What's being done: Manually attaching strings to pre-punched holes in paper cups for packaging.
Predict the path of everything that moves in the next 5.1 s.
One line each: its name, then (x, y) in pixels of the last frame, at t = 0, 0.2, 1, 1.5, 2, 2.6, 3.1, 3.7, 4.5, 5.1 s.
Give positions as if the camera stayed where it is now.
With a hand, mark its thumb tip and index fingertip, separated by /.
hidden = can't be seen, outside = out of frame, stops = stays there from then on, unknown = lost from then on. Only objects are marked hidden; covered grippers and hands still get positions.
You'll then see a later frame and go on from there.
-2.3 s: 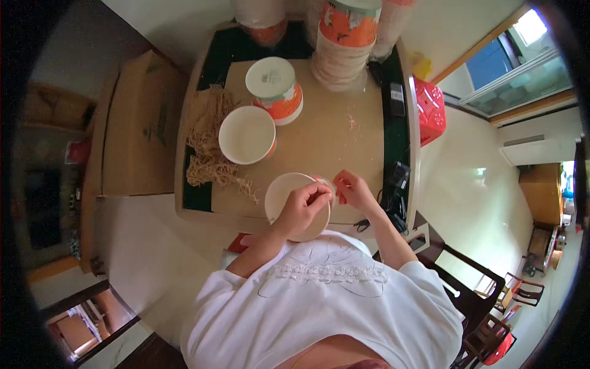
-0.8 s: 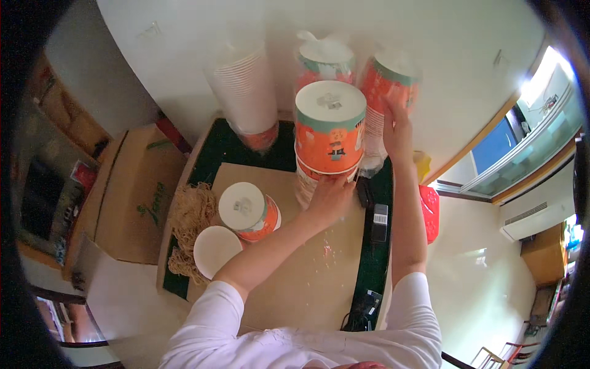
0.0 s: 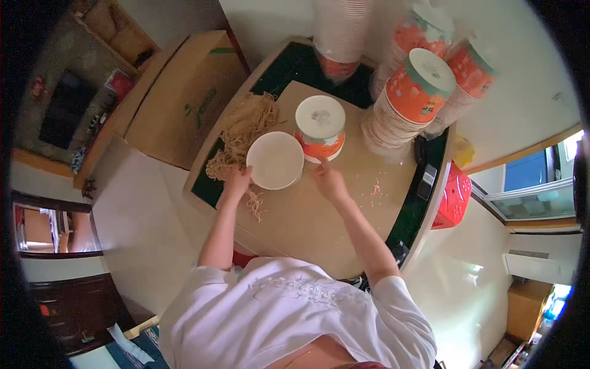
orange paper cup with white interior: (275, 161) (284, 171) (306, 230) stops
tan twine string: (255, 205) (254, 204) (246, 201) (212, 181) (219, 199) (298, 236) (320, 246) (326, 242) stops
left hand: (248, 169)/(245, 165) (261, 180)/(261, 175) (249, 195)/(248, 196) (225, 172)/(223, 172) (230, 179)/(229, 178) (305, 228)/(305, 226) (322, 236)/(322, 233) (327, 226)/(329, 237) (326, 239)/(325, 234) (327, 223)/(327, 233)
right hand: (313, 173)/(317, 157) (313, 178)/(318, 167) (348, 230)/(357, 217) (323, 225)/(322, 215) (246, 195)/(244, 177) (344, 246)/(348, 228) (320, 241)/(329, 224) (340, 235)/(339, 234) (334, 239)/(333, 235) (338, 236)/(339, 234)

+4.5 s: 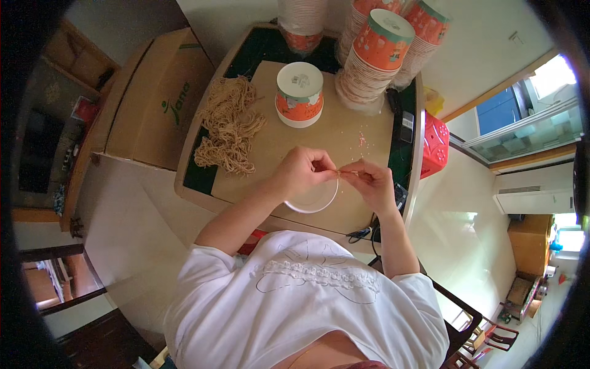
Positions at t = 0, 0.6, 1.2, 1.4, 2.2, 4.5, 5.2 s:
orange paper cup with white interior: (311, 190) (311, 190) (311, 190) (311, 190) (311, 190) (304, 176) (296, 179)
left hand: (337, 177)/(334, 174) (334, 161)/(335, 173) (335, 174)/(331, 172) (331, 174)/(330, 172) (338, 171)/(339, 175) (302, 191)/(303, 177) (311, 183)/(311, 184)
right hand: (344, 175)/(342, 171) (346, 173)/(347, 170) (344, 172)/(343, 169) (341, 171)/(341, 170) (349, 173)/(348, 170) (312, 181)/(314, 177) (322, 189)/(323, 185)

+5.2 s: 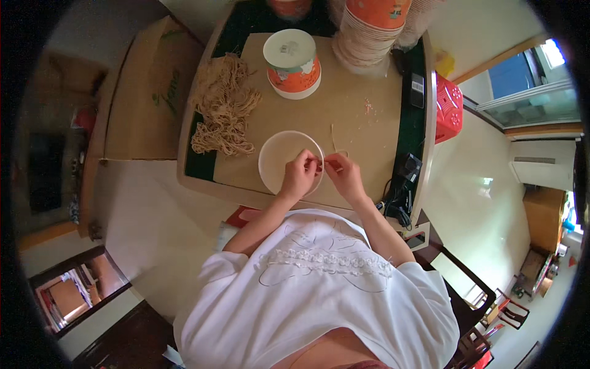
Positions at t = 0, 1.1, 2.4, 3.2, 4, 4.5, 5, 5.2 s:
orange paper cup with white interior: (290, 163) (255, 164) stops
tan twine string: (334, 148) (325, 156) (322, 151) (316, 153) (312, 156) (313, 158) (311, 156) (307, 157)
left hand: (314, 160)/(315, 161) (329, 160)/(326, 161) (320, 146)/(322, 150) (314, 146)/(312, 151) (311, 151)/(314, 152) (313, 155)/(315, 157) (305, 148)/(307, 150) (304, 149)/(306, 151)
right hand: (326, 166)/(327, 162) (329, 146)/(328, 145) (327, 147)/(328, 147) (320, 156)/(319, 149) (320, 156)/(321, 153) (321, 156)/(320, 153) (319, 158)/(320, 155) (314, 158)/(315, 151)

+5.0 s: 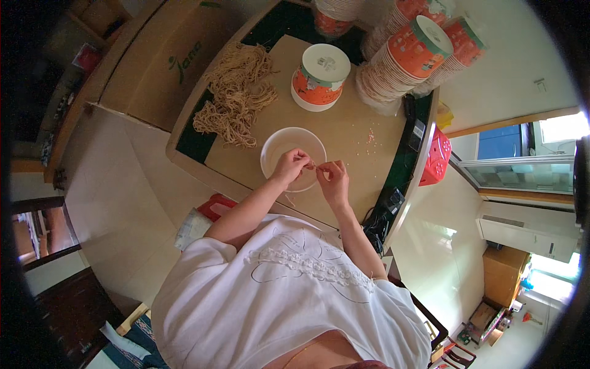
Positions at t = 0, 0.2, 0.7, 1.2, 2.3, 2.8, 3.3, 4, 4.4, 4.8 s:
left hand: (308, 158)/(309, 160) (306, 159)/(307, 161) (305, 161)/(306, 162) (310, 162)/(308, 163) (306, 163)/(307, 164) (306, 162)/(305, 164) (304, 159)/(302, 161) (305, 167)/(308, 161) stops

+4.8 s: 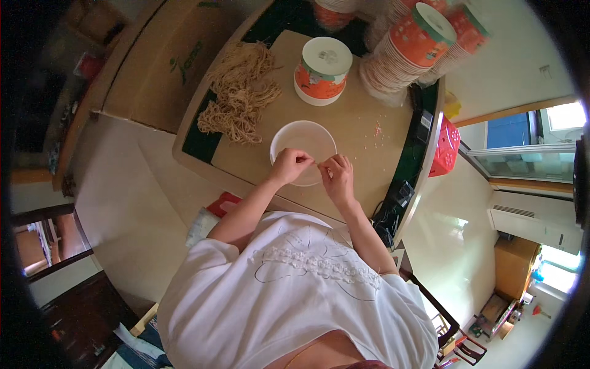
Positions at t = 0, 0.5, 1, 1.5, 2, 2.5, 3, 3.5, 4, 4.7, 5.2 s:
orange paper cup with white interior: (303, 151) (303, 151) (303, 151) (303, 151) (299, 149) (327, 172) (322, 168) (298, 167) stops
tan twine string: (315, 163) (315, 161) (315, 166) (318, 170) (314, 172) (283, 160) (278, 160) (307, 141) (297, 135) (326, 142) (328, 173)
left hand: (312, 162)/(310, 161) (313, 158)/(309, 159) (311, 164)/(307, 165) (315, 168)/(311, 170) (311, 165)/(308, 166) (270, 135)/(268, 135) (255, 123)/(257, 127) (297, 142)/(299, 140) (282, 131)/(280, 127) (281, 127)/(278, 132) (290, 183)/(289, 178)
right hand: (321, 168)/(322, 166) (319, 166)/(321, 166) (324, 171)/(324, 168) (321, 177)/(322, 174) (321, 178)/(320, 174) (302, 192)/(301, 186) (290, 191)/(297, 183) (329, 148)/(326, 144) (325, 142)/(320, 137) (374, 153)/(371, 150) (367, 165)/(365, 162)

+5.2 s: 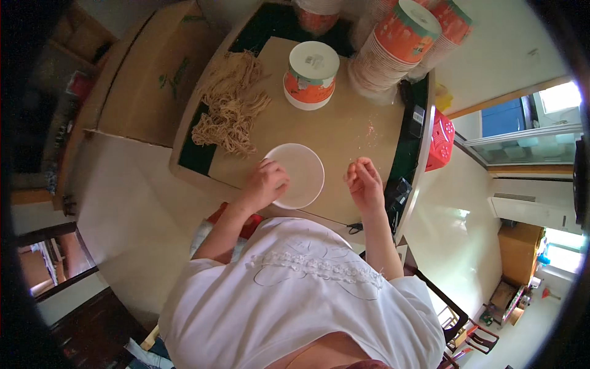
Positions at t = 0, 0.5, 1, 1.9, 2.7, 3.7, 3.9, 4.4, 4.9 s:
orange paper cup with white interior: (294, 175) (294, 175) (294, 175) (287, 172) (298, 169) (291, 174) (290, 175) (294, 161) (303, 169)
tan twine string: (323, 177) (327, 193) (294, 183) (318, 186) (313, 175) (316, 179) (315, 178) (283, 171) (316, 190)
left hand: (286, 189)/(285, 184) (322, 198)/(323, 194) (319, 195)/(313, 201) (313, 192)/(310, 181) (307, 180)/(309, 178) (312, 178)/(313, 177) (312, 178)/(314, 176) (312, 184)/(319, 171) (312, 190)/(315, 188)
right hand: (361, 166)/(359, 163) (335, 199)/(336, 194) (323, 205)/(325, 202) (326, 188)/(326, 189) (315, 177)/(319, 174) (319, 183)/(320, 180) (319, 183)/(320, 181) (324, 182)/(322, 184) (319, 192)/(318, 194)

